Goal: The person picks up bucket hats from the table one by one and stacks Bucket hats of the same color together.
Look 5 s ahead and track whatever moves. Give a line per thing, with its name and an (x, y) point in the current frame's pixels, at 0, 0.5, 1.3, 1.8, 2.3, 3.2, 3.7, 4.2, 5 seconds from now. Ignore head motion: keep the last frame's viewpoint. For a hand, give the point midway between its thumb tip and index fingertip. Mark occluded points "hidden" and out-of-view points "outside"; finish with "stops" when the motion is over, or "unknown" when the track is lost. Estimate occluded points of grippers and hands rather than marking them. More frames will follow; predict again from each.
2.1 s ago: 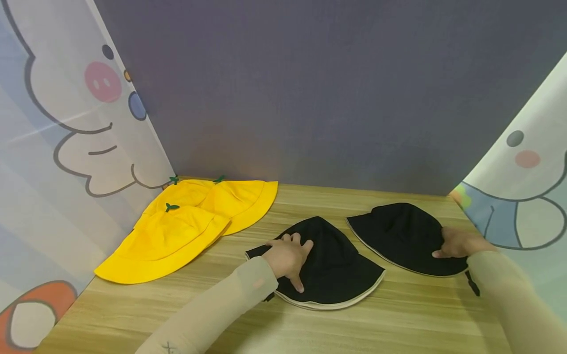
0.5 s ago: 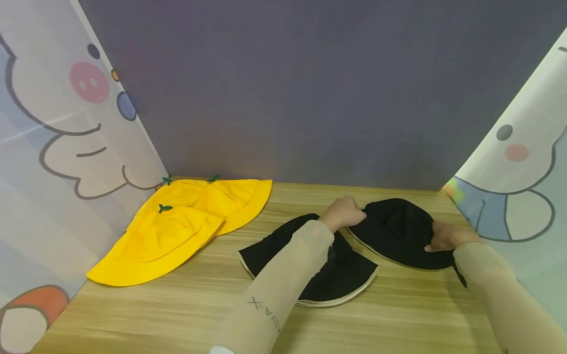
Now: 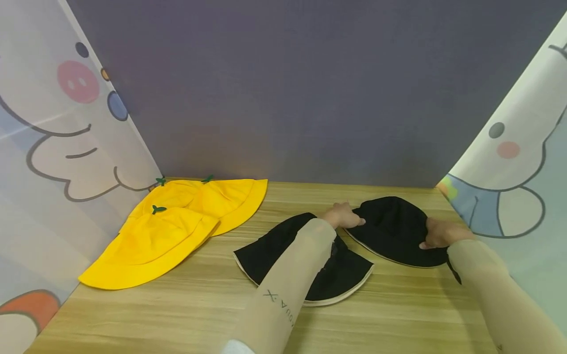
black bucket hat with beige trim: (392, 230) (392, 232) (401, 233) (403, 231) (390, 216) (357, 212) (335, 218) (318, 227) (304, 245)
left hand: (360, 217) (355, 232) (376, 228) (376, 224) (355, 202) (318, 198) (292, 205) (275, 220) (258, 233)
right hand: (434, 240) (432, 238) (431, 240) (439, 235) (428, 224) (396, 217) (375, 222) (360, 232) (345, 250)

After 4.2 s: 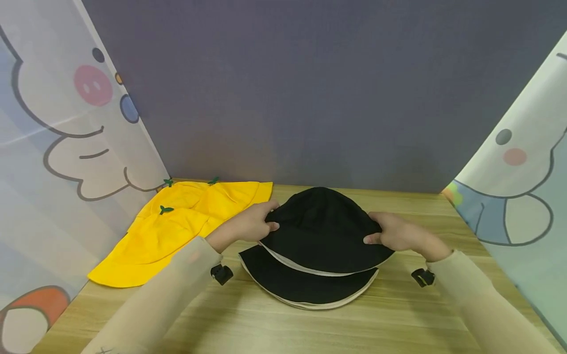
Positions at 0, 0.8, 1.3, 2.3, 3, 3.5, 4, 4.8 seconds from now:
black bucket hat with beige trim: (322, 230) (307, 247) (308, 252) stops
left hand: (279, 222) (262, 235) (263, 251) (261, 256) (295, 261) (293, 268) stops
right hand: (364, 235) (348, 253) (347, 263) (341, 271) (341, 268) (340, 268) (346, 264) (316, 273)

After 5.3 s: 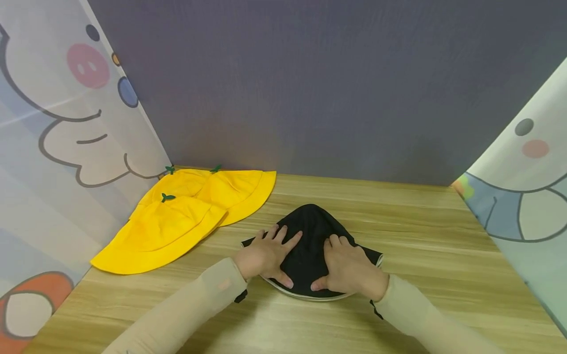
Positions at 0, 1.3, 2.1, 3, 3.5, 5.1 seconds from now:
black bucket hat with beige trim: (312, 250) (320, 246) (336, 236) (356, 225) (366, 222) hidden
left hand: (297, 263) (292, 245) (237, 208) (168, 193) (140, 210) (132, 227)
right hand: (319, 267) (332, 261) (348, 250) (368, 241) (379, 237) unknown

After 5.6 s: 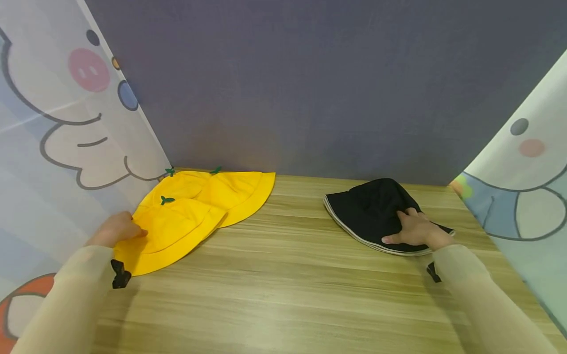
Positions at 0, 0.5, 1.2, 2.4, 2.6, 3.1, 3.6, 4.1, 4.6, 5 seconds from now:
black bucket hat with beige trim: (383, 214) (386, 214) (393, 213) stops
yellow bucket hat with green sprout: (165, 234) (168, 233) (172, 231) (200, 226) (202, 226) (208, 226) (218, 227) (227, 226) (240, 229) (253, 232)
right hand: (396, 228) (401, 227) (407, 227) (352, 214) (339, 210) (309, 209) (283, 214) (267, 223) (271, 227) (286, 226)

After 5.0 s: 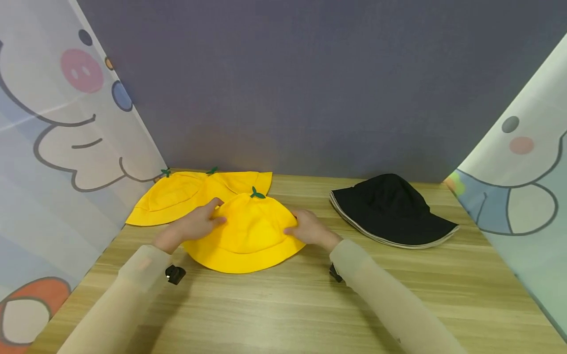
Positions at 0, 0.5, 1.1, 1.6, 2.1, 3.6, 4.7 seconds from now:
yellow bucket hat with green sprout: (251, 232) (267, 236) (288, 239) (298, 245) (302, 248) stops
left hand: (221, 215) (232, 231) (249, 237) (260, 237) (265, 240) (283, 266) (272, 244)
right hand: (283, 225) (304, 226) (326, 234) (338, 242) (343, 249) (319, 260) (318, 261)

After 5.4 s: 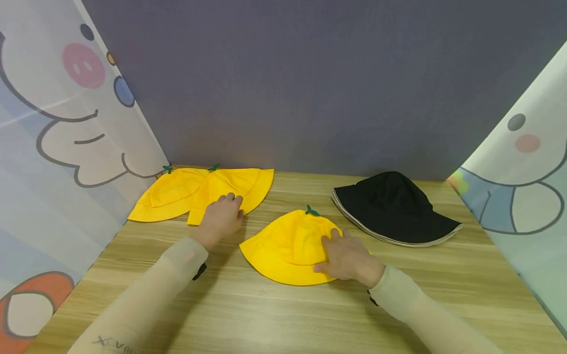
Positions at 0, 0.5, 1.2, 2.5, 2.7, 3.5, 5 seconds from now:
yellow bucket hat with green sprout: (227, 191) (227, 191) (230, 195) (241, 200) (242, 200) (247, 200) (254, 192)
left hand: (235, 212) (204, 200) (201, 203) (211, 202) (212, 202) (214, 201) (219, 193)
right hand: (319, 257) (319, 257) (319, 257) (323, 260) (323, 257) (300, 204) (287, 186)

